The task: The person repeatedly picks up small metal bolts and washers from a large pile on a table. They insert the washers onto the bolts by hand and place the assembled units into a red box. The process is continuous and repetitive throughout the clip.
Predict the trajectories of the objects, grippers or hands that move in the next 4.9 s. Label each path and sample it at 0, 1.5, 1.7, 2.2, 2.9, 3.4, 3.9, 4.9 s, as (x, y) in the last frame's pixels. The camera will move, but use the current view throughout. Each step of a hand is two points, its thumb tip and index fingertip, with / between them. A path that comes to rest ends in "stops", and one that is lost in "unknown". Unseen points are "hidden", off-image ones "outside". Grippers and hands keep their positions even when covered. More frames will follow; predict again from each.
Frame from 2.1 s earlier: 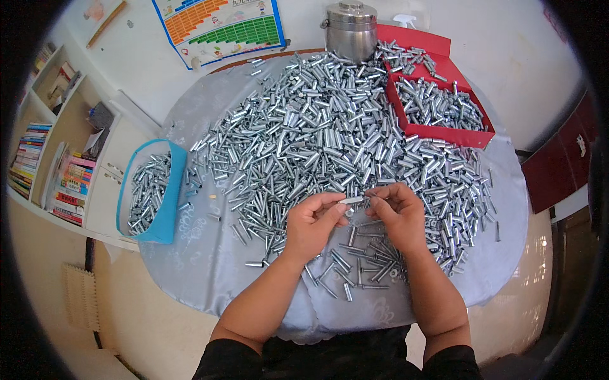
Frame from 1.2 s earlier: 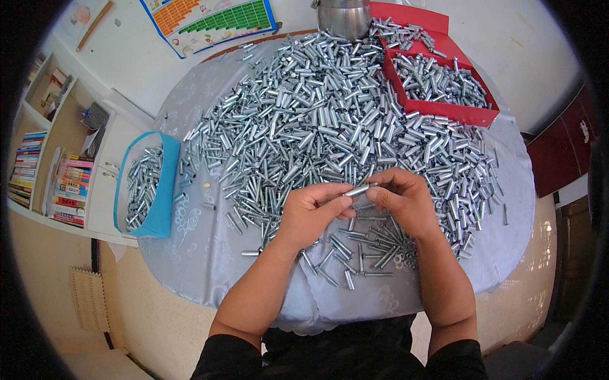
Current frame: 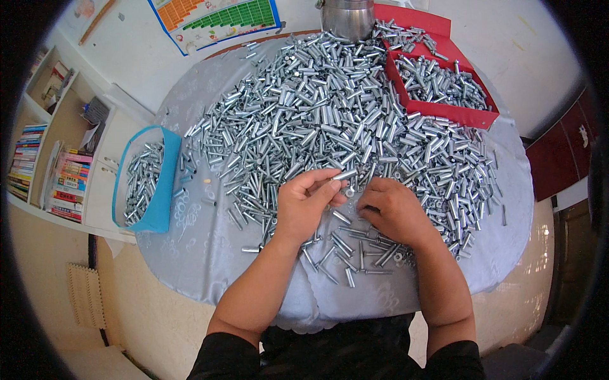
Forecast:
silver expansion bolt with sleeve: (344, 175) (342, 173) (327, 164) (336, 170) (344, 175) (353, 181) stops
small hex nut: hidden hidden hidden hidden (378, 167) (369, 177) (376, 184) (374, 182)
left hand: (335, 184)/(338, 172) (330, 182)/(334, 170) (317, 174)/(320, 163) (326, 179)/(329, 167) (334, 185)/(337, 171) (342, 189)/(346, 177) (345, 194)/(350, 182) (342, 190)/(346, 179)
right hand: (367, 213)/(364, 208) (372, 184)/(370, 176) (374, 183)/(374, 175) (392, 176)/(391, 169) (380, 176)/(382, 170) (372, 183)/(372, 172) (382, 173)/(379, 185) (377, 186)/(375, 184)

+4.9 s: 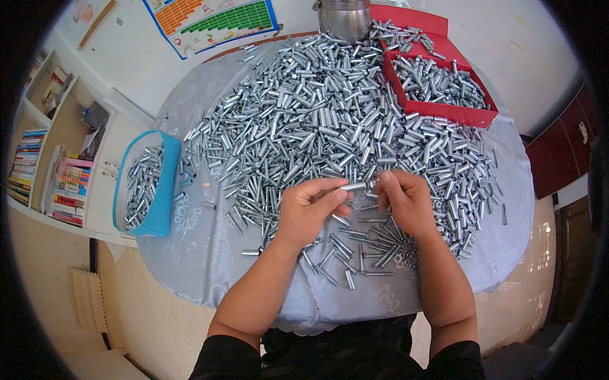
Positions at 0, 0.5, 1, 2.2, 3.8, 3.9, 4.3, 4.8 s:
silver metal sleeve: (341, 220) (341, 220) (341, 220) (341, 220) (341, 220) (341, 220) (342, 216) (376, 173)
left hand: (340, 193)/(345, 182) (340, 192)/(346, 182) (340, 192)/(346, 182) (337, 188)/(343, 181) (312, 187)/(304, 173) (311, 187)/(304, 173) (309, 182)/(306, 172) (324, 182)/(328, 174)
right hand: (376, 187)/(374, 185) (373, 188)/(374, 191) (369, 194)/(369, 189) (371, 191)/(368, 182) (375, 186)/(376, 184) (369, 194)/(371, 191) (347, 222)/(352, 210) (380, 174)/(376, 164)

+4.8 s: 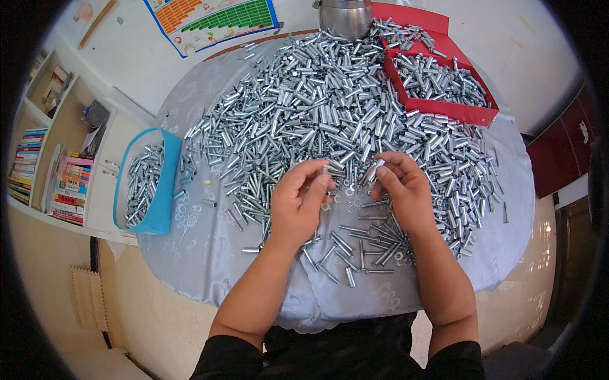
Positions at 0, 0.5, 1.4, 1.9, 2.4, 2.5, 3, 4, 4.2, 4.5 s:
silver metal sleeve: (376, 170) (374, 170) (351, 182) (335, 173) (332, 171) (332, 171) (342, 178) (348, 184) (345, 178) (333, 170)
silver threaded bolt: (325, 172) (339, 186) (337, 184) (327, 175) (324, 173) (325, 173) (335, 180) (340, 185) (338, 180) (327, 172)
left hand: (324, 179)/(328, 171) (334, 192)/(340, 181) (339, 193)/(343, 176) (330, 182)/(332, 171) (325, 179)/(326, 168) (326, 179)/(328, 169) (333, 185)/(337, 174) (338, 189)/(345, 178) (333, 184)/(338, 174) (324, 177)/(328, 166)
right hand: (380, 171)/(376, 161) (381, 170)/(381, 162) (365, 188)/(361, 178) (383, 177)/(383, 172) (360, 209)/(363, 199) (361, 209)/(363, 200) (371, 183)/(373, 180) (362, 192)/(360, 179) (362, 194)/(361, 183) (359, 213)/(355, 209)

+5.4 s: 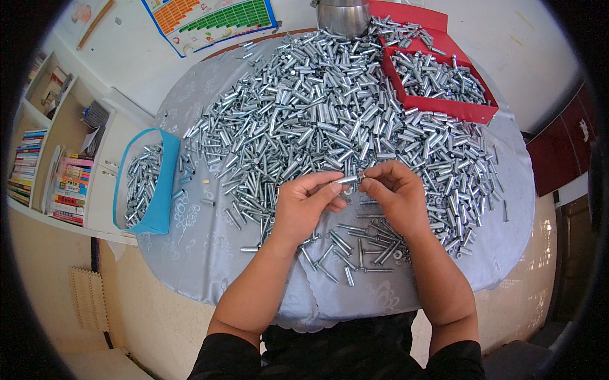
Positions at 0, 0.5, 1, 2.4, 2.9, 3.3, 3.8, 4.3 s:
right hand: (365, 183)/(366, 175) (375, 177)/(374, 173) (387, 177)/(387, 170) (368, 184)/(369, 174) (367, 182)/(368, 185) (376, 168)/(374, 183) (371, 179)/(371, 187) (370, 180)/(368, 181)

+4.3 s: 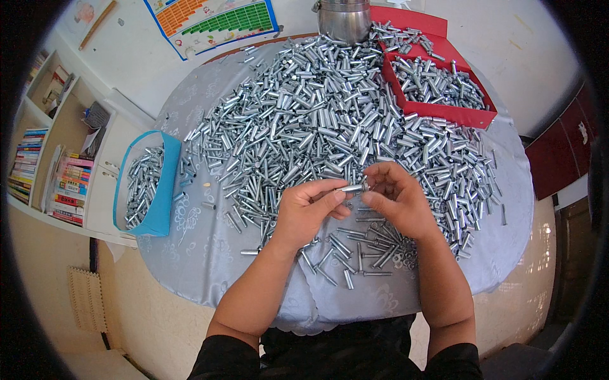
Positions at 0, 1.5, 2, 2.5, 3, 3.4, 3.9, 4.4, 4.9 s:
silver metal sleeve: (351, 188) (350, 189) (351, 192) (355, 200) hidden hidden hidden hidden hidden
silver threaded bolt: (344, 189) (343, 191) (345, 194) (348, 201) hidden hidden hidden hidden hidden
silver threaded bolt: hidden hidden hidden hidden hidden hidden hidden (307, 174) (331, 177)
left hand: (340, 194)/(346, 183) (342, 197)/(347, 184) (342, 199)/(346, 186) (327, 187)/(327, 171) (292, 169)/(294, 160) (297, 172)/(293, 161) (317, 186)/(313, 169) (307, 172)/(303, 159) (328, 190)/(328, 172)
right hand: (370, 184)/(368, 185) (367, 183)/(367, 190) (367, 188)/(366, 192) (370, 191)/(371, 196) (428, 148)/(416, 137) (424, 151)/(413, 150) (387, 172)/(385, 163) (350, 196)/(341, 176) (379, 174)/(379, 163)

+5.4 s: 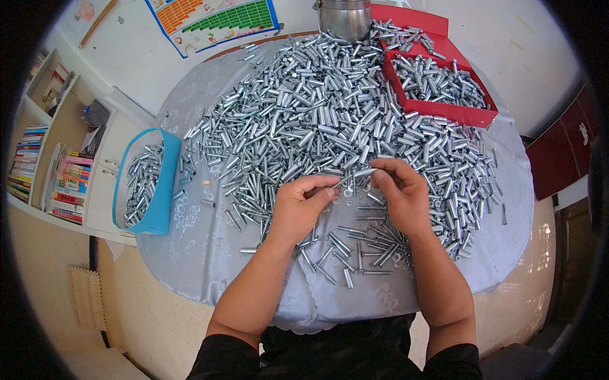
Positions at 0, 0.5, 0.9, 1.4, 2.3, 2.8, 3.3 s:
silver threaded bolt: (343, 180) (340, 187) (335, 188) (318, 168) (325, 172) stops
silver metal sleeve: (364, 172) (355, 180) (348, 187) (324, 165) (331, 171) stops
left hand: (332, 193)/(336, 180) (332, 195)/(337, 182) (340, 197)/(343, 177) (317, 174)/(318, 165) (320, 178)/(322, 169) stops
right hand: (377, 176)/(373, 165) (371, 182)/(366, 173) (362, 191)/(361, 185) (373, 182)/(373, 178) (403, 184)/(402, 181) (386, 184)/(386, 178) (381, 185)/(380, 179)

